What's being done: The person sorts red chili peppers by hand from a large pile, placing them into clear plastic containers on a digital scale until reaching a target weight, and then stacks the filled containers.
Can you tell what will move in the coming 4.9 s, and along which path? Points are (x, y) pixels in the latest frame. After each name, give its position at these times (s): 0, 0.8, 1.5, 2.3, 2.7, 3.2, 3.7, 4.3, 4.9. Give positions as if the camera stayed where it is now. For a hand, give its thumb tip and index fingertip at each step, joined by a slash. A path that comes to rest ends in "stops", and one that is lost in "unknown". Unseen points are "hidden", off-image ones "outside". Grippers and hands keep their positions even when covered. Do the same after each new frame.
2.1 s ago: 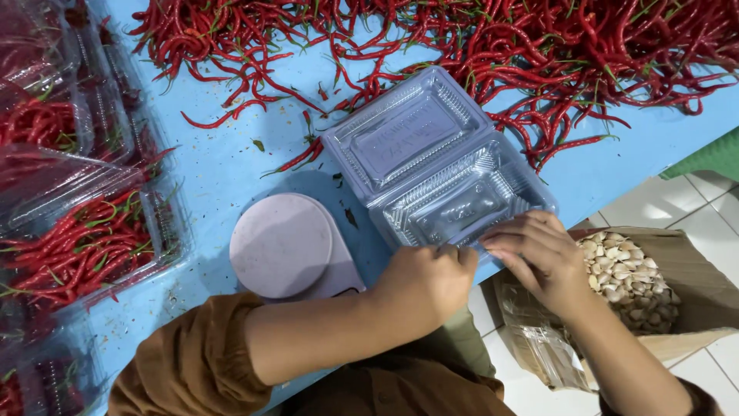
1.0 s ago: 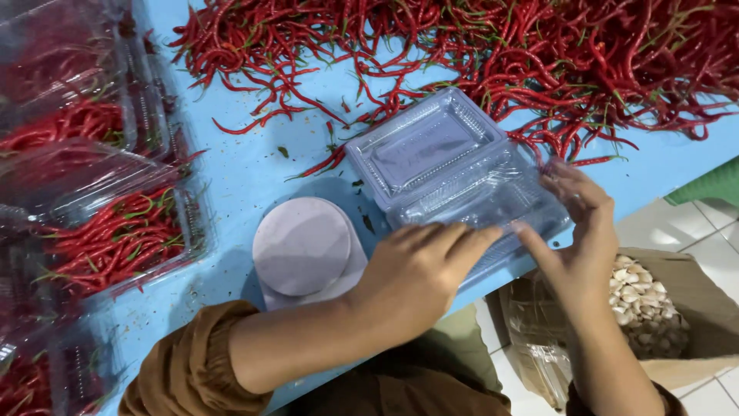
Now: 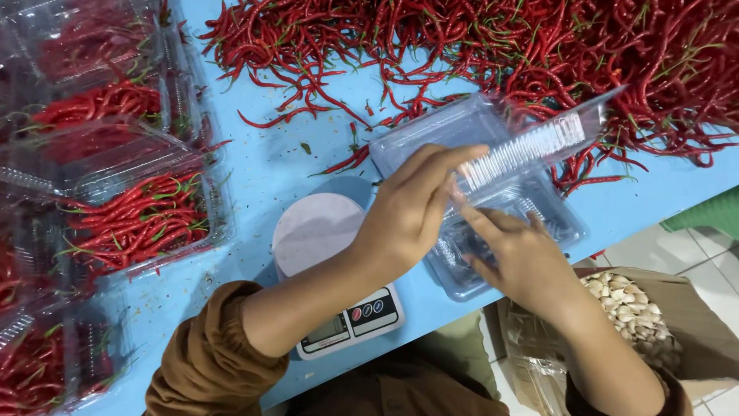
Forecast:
clear plastic clamshell container: (520, 156) (349, 212) (311, 218) (312, 218) (299, 220) (283, 222) (286, 214) (281, 214) (287, 217)
left hand: (444, 179)/(482, 151) (344, 310)/(370, 293) (300, 306)/(295, 292) (326, 266)/(321, 245) (306, 240)/(303, 216) (280, 222)/(275, 191) (286, 222)/(283, 190) (284, 220)/(283, 195) (286, 223)/(286, 197)
right hand: (464, 260)/(457, 196) (431, 185)/(410, 149) (378, 199)/(368, 138) (370, 191)/(357, 164) (373, 164)/(363, 142) (285, 110)/(271, 51) (301, 86)/(282, 50) (309, 67)/(272, 23) (346, 89)/(320, 80)

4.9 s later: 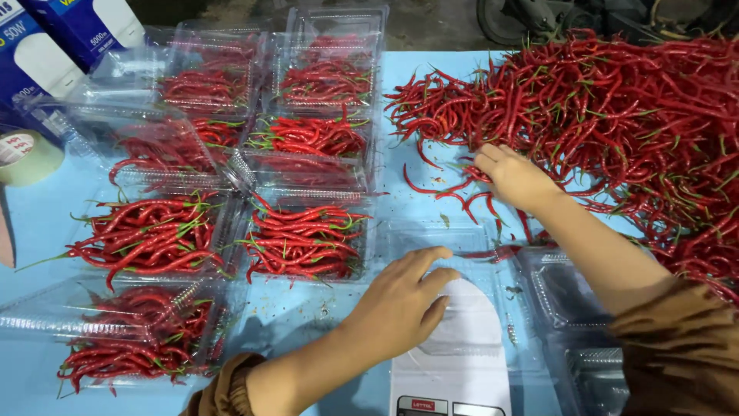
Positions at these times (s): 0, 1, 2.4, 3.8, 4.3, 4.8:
small bunch of red chili peppers: hidden hidden (526, 196) (506, 235) (463, 296) (476, 303)
left hand: (441, 299)/(453, 277) (440, 297)/(451, 277) (437, 305)/(448, 279) (436, 287)/(442, 248) (450, 305)/(452, 272) (450, 316)/(454, 289)
right hand: (499, 181)/(479, 166) (474, 173)/(468, 129) (535, 188)/(525, 181) (544, 212)/(560, 201) (503, 296)/(510, 286) (505, 307)/(514, 299)

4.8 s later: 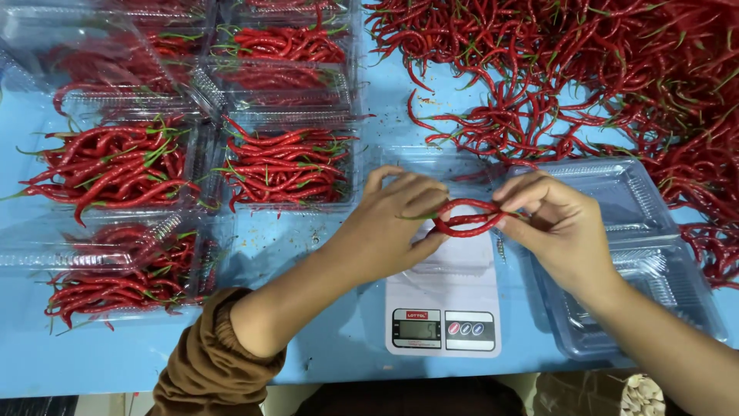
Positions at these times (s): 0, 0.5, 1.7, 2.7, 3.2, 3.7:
clear plastic clamshell container: (439, 220) (439, 220) (439, 220) (443, 221) (441, 216) (445, 203)
small bunch of red chili peppers: (468, 216) (475, 228) (478, 239) (455, 251) stops
left hand: (441, 234)/(445, 206) (442, 232)/(440, 235) (466, 243)/(458, 236) (401, 234)/(394, 208) (384, 241)/(389, 212) (389, 241)/(392, 219)
right hand: (496, 221)/(506, 211) (519, 217)/(527, 213) (523, 224)/(515, 211) (507, 210)/(510, 198) (505, 192)/(501, 181) (517, 187)/(514, 179)

